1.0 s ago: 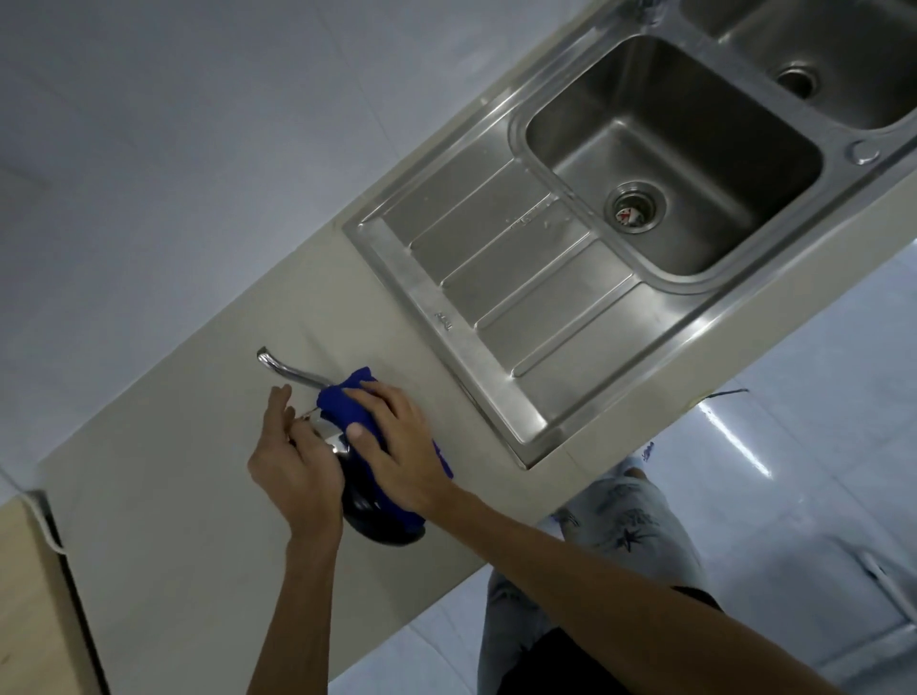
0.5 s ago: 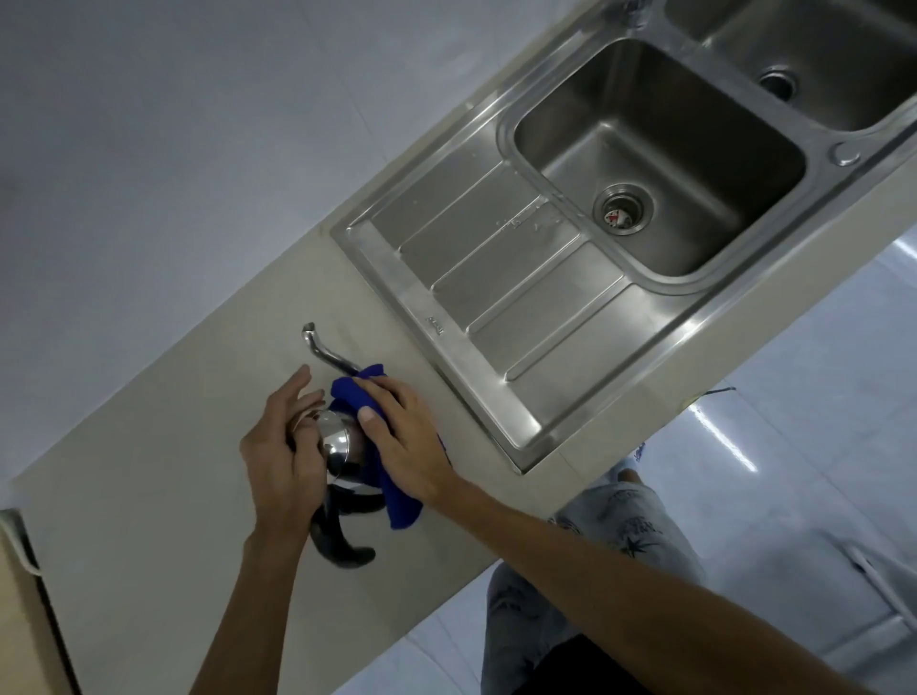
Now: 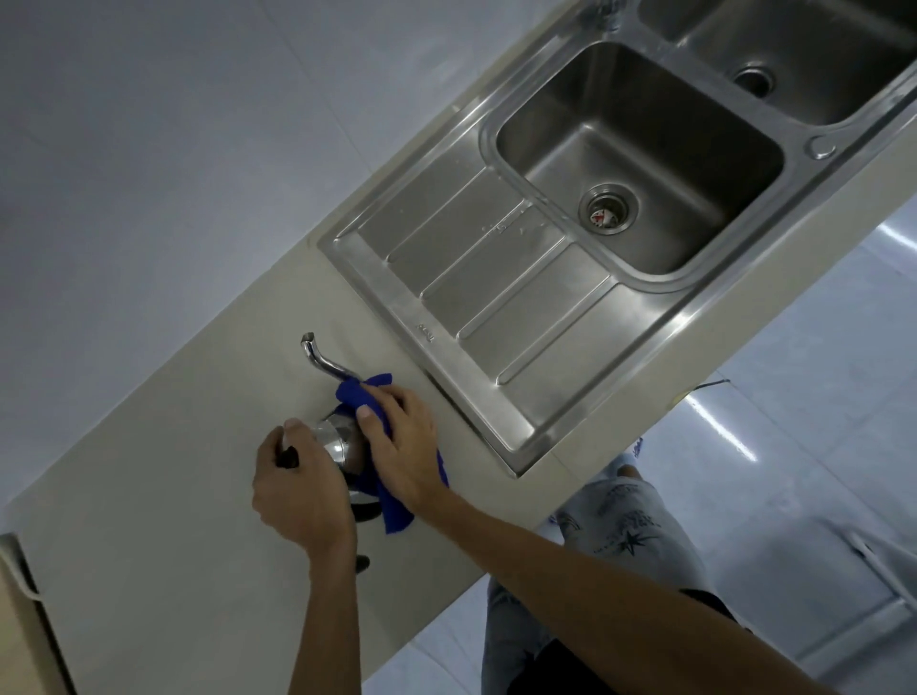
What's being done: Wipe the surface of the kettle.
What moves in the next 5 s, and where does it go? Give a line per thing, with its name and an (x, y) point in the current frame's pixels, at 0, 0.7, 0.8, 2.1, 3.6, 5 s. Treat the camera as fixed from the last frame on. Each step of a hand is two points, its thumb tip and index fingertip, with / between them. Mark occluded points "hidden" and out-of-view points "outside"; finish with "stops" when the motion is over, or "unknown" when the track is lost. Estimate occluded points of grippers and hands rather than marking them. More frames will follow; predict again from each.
steel gooseneck kettle: (341, 449) (337, 441) (332, 445) (360, 434) (348, 438) (347, 455)
blue cloth: (381, 447) (367, 454) (346, 448) (422, 388) (389, 427) (389, 440)
left hand: (282, 425)/(285, 425) (296, 405)/(297, 395) (296, 409)/(314, 413) (323, 415)/(330, 390) (307, 418)/(300, 359) (281, 441)/(284, 421)
right hand: (367, 406)/(366, 390) (372, 407)/(374, 396) (333, 415)/(336, 395) (406, 334)/(405, 335) (355, 371)/(345, 375) (361, 376)/(360, 411)

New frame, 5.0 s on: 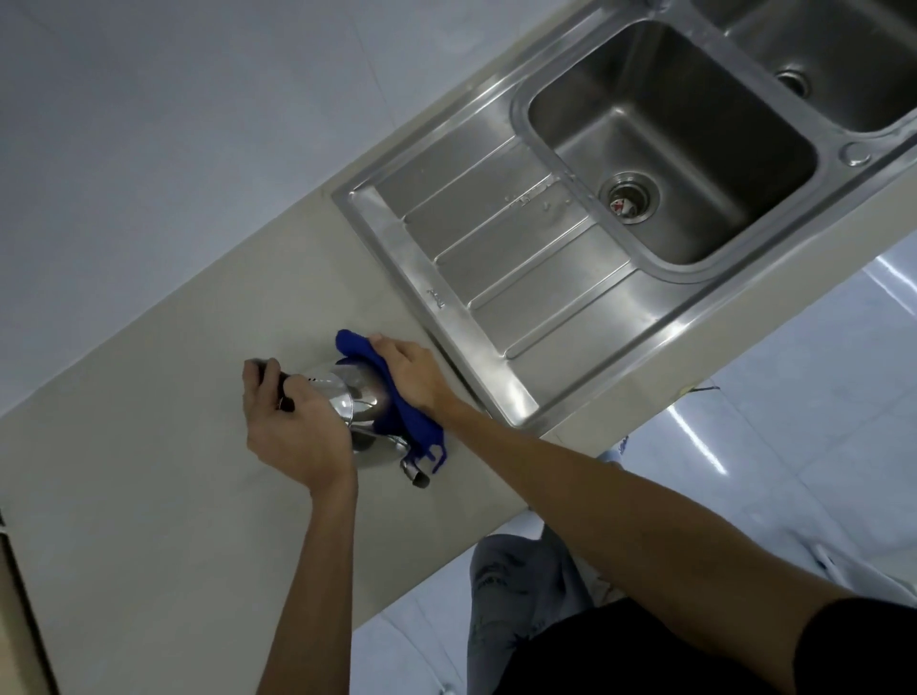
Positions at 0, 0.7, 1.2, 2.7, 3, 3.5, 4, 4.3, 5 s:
steel gooseneck kettle: (351, 408) (338, 412) (361, 393) (362, 411) (365, 416) (362, 421) (360, 406) (354, 406) (219, 439)
blue cloth: (397, 397) (385, 393) (439, 359) (504, 346) (541, 345) (545, 335) stops
left hand: (285, 385)/(288, 367) (352, 445)/(303, 365) (389, 408)/(304, 373) (343, 450)/(307, 437) (346, 460)/(336, 445) (347, 463)/(328, 448) (346, 439)/(286, 419) (360, 434)/(305, 392) (214, 477)/(165, 431)
right hand: (372, 331)/(365, 368) (339, 341)/(331, 347) (408, 315)/(407, 338) (486, 328)/(486, 314) (507, 385)/(501, 334) (406, 416)/(399, 343) (394, 462)/(378, 346) (395, 458)/(376, 348) (268, 487)/(239, 377)

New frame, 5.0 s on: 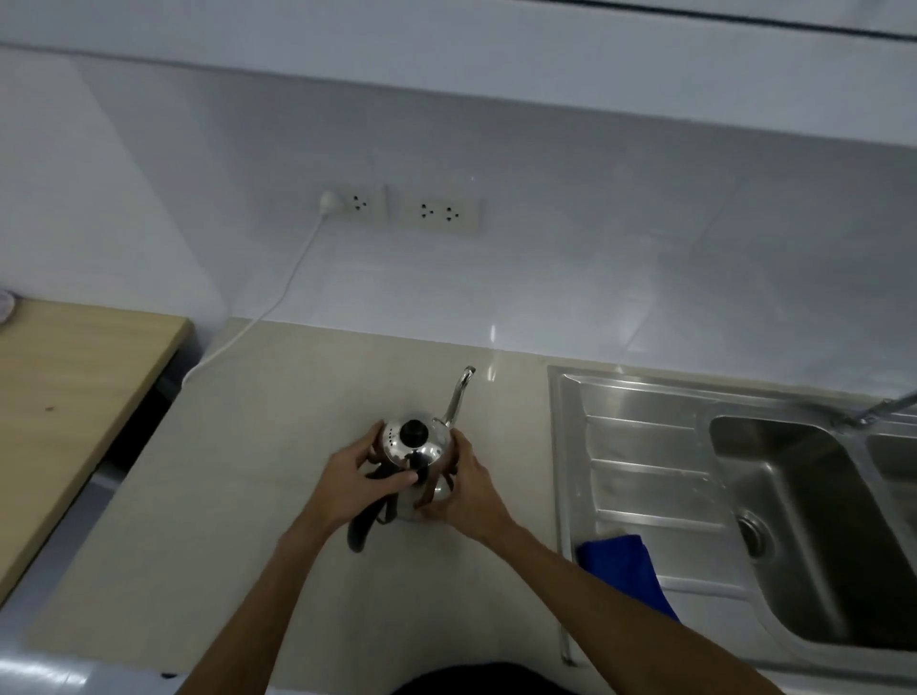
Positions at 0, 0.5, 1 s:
steel gooseneck kettle: (417, 460) (336, 447) (326, 454)
left hand: (416, 485)/(396, 428) (331, 461)/(314, 410) (323, 460)/(316, 415)
right hand: (410, 517)/(446, 431) (335, 505)/(364, 428) (333, 506)/(371, 419)

